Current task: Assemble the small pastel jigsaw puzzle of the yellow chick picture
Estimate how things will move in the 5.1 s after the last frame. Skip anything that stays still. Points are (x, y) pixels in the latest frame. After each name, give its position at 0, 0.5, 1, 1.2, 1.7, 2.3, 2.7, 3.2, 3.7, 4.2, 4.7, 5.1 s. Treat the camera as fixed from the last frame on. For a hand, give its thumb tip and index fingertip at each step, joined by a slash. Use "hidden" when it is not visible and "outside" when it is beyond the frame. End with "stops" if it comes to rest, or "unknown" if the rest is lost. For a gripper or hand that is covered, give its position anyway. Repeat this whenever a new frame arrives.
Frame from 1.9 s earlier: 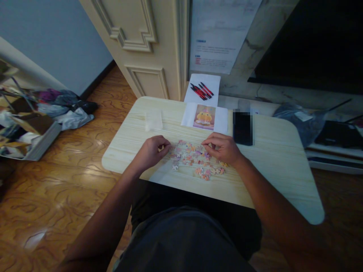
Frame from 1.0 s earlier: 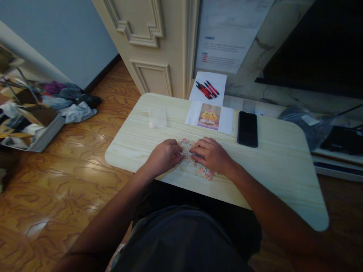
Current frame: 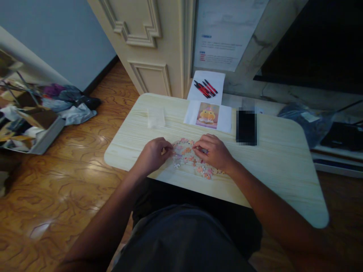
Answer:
pile of pastel jigsaw pieces: (193, 158) (189, 157) (184, 154) (184, 154) (187, 157) (188, 158) (184, 155) (188, 159) (188, 158) (189, 158) stops
left hand: (170, 151)/(172, 152) (171, 157)/(176, 155) (171, 158)/(176, 154) (173, 157)/(176, 155) (175, 156)/(177, 155) (175, 155)/(172, 159) (176, 155)/(176, 158) (176, 152)/(177, 154) (170, 166)/(171, 166) (171, 166)/(174, 165) (164, 161)/(161, 165) (167, 163)/(167, 161)
right hand: (195, 149)/(193, 151) (192, 155)/(186, 154) (187, 161)/(182, 158) (188, 158)/(184, 156) (188, 157)/(187, 154) (191, 156)/(192, 156) (186, 162)/(189, 160) (187, 154)/(190, 155) (191, 155)/(190, 157) (192, 153)/(190, 155) stops

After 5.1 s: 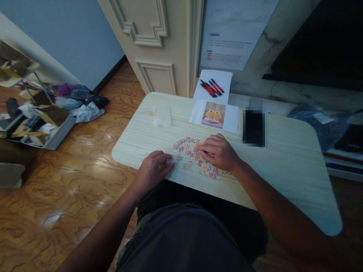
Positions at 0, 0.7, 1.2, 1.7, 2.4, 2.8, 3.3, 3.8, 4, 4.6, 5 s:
pile of pastel jigsaw pieces: (196, 157) (196, 157) (196, 157) (196, 157) (196, 157) (196, 157) (196, 157) (205, 154) (206, 154) stops
left hand: (172, 162)/(172, 160) (173, 163)/(174, 167) (174, 159)/(174, 158) (172, 161)/(174, 162) (175, 156)/(173, 159) (173, 154)/(173, 158) (177, 153)/(178, 154) (206, 170)/(203, 171) (202, 170)/(199, 172) (197, 171)/(199, 171) (194, 169)/(200, 169)
right hand: (199, 151)/(196, 153) (199, 151)/(196, 152) (199, 151)/(196, 153) (200, 151)/(197, 152) (201, 150)/(199, 152) (210, 142)/(208, 145) (209, 144)/(207, 146) stops

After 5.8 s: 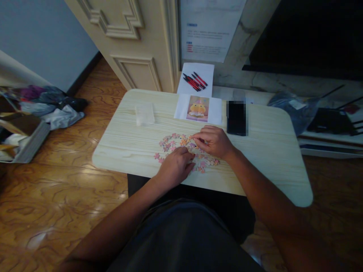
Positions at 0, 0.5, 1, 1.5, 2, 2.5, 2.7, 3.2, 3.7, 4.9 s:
left hand: (191, 162)/(192, 163) (190, 162)/(189, 168) (196, 170)/(196, 165) (196, 167)/(196, 169) (191, 164)/(190, 168) (191, 159)/(191, 165) (191, 159)/(190, 162) (197, 166)/(196, 170) (196, 165)/(196, 168) (205, 166)/(204, 166)

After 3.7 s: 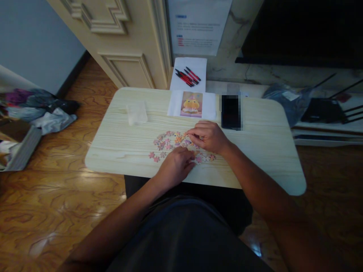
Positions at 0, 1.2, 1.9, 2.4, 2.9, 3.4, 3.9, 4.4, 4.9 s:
left hand: (191, 162)/(192, 164) (201, 163)/(200, 163) (208, 167)/(203, 171) (200, 170)/(204, 164) (197, 171)/(202, 166) (205, 172)/(205, 152) (203, 170)/(198, 151) (201, 169)/(199, 152) (184, 159)/(186, 149)
right hand: (189, 136)/(187, 138) (191, 133)/(189, 135) (191, 133)/(188, 136) (191, 133)/(187, 135) (191, 133)/(188, 135) (198, 121)/(194, 124) (199, 122)/(194, 123) (198, 123)/(194, 125) (192, 132)/(189, 133)

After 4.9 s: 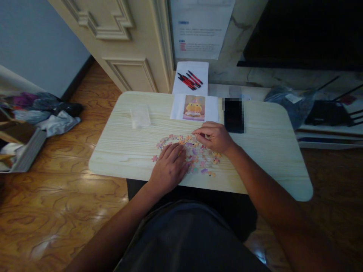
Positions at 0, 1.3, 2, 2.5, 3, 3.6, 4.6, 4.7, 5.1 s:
left hand: (187, 162)/(189, 153) (172, 149)/(176, 141) (170, 151)/(176, 141) (169, 149)/(174, 139) (168, 149)/(174, 138) (157, 158)/(160, 144) (163, 159)/(168, 153) (160, 156)/(165, 151) (162, 142)/(161, 142)
right hand: (195, 135)/(192, 137) (191, 146)/(186, 145) (190, 141)/(185, 140) (186, 144)/(181, 142) (186, 144)/(181, 142) (196, 140)/(192, 137) (186, 147)/(183, 146) (186, 146)/(184, 146) (189, 143)/(187, 144)

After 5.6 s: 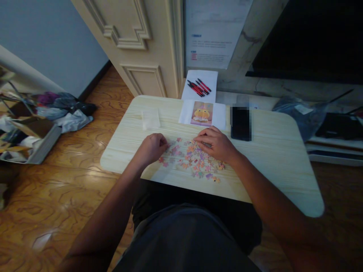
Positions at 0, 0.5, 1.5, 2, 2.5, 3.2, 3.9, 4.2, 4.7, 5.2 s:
pink jigsaw piece: (194, 140) (190, 148) (197, 132) stops
pale pink jigsaw piece: (168, 145) (173, 134) (183, 129) (177, 134) (181, 133) (187, 134) (189, 135) (191, 136) stops
left hand: (166, 146)/(165, 148) (172, 135)/(170, 135) (180, 130)/(182, 132) (177, 140)/(179, 139) (182, 138)/(179, 137) (189, 136)/(185, 135) (188, 137)/(187, 135) (189, 138)/(190, 137) stops
right hand: (198, 143)/(192, 143) (195, 151)/(191, 152) (202, 139)/(195, 135) (205, 135)/(199, 134) (209, 135)/(204, 137) (210, 138)/(208, 141) (210, 141)/(206, 143) (204, 144)/(199, 143) (201, 147)/(198, 145) (204, 145)/(200, 145)

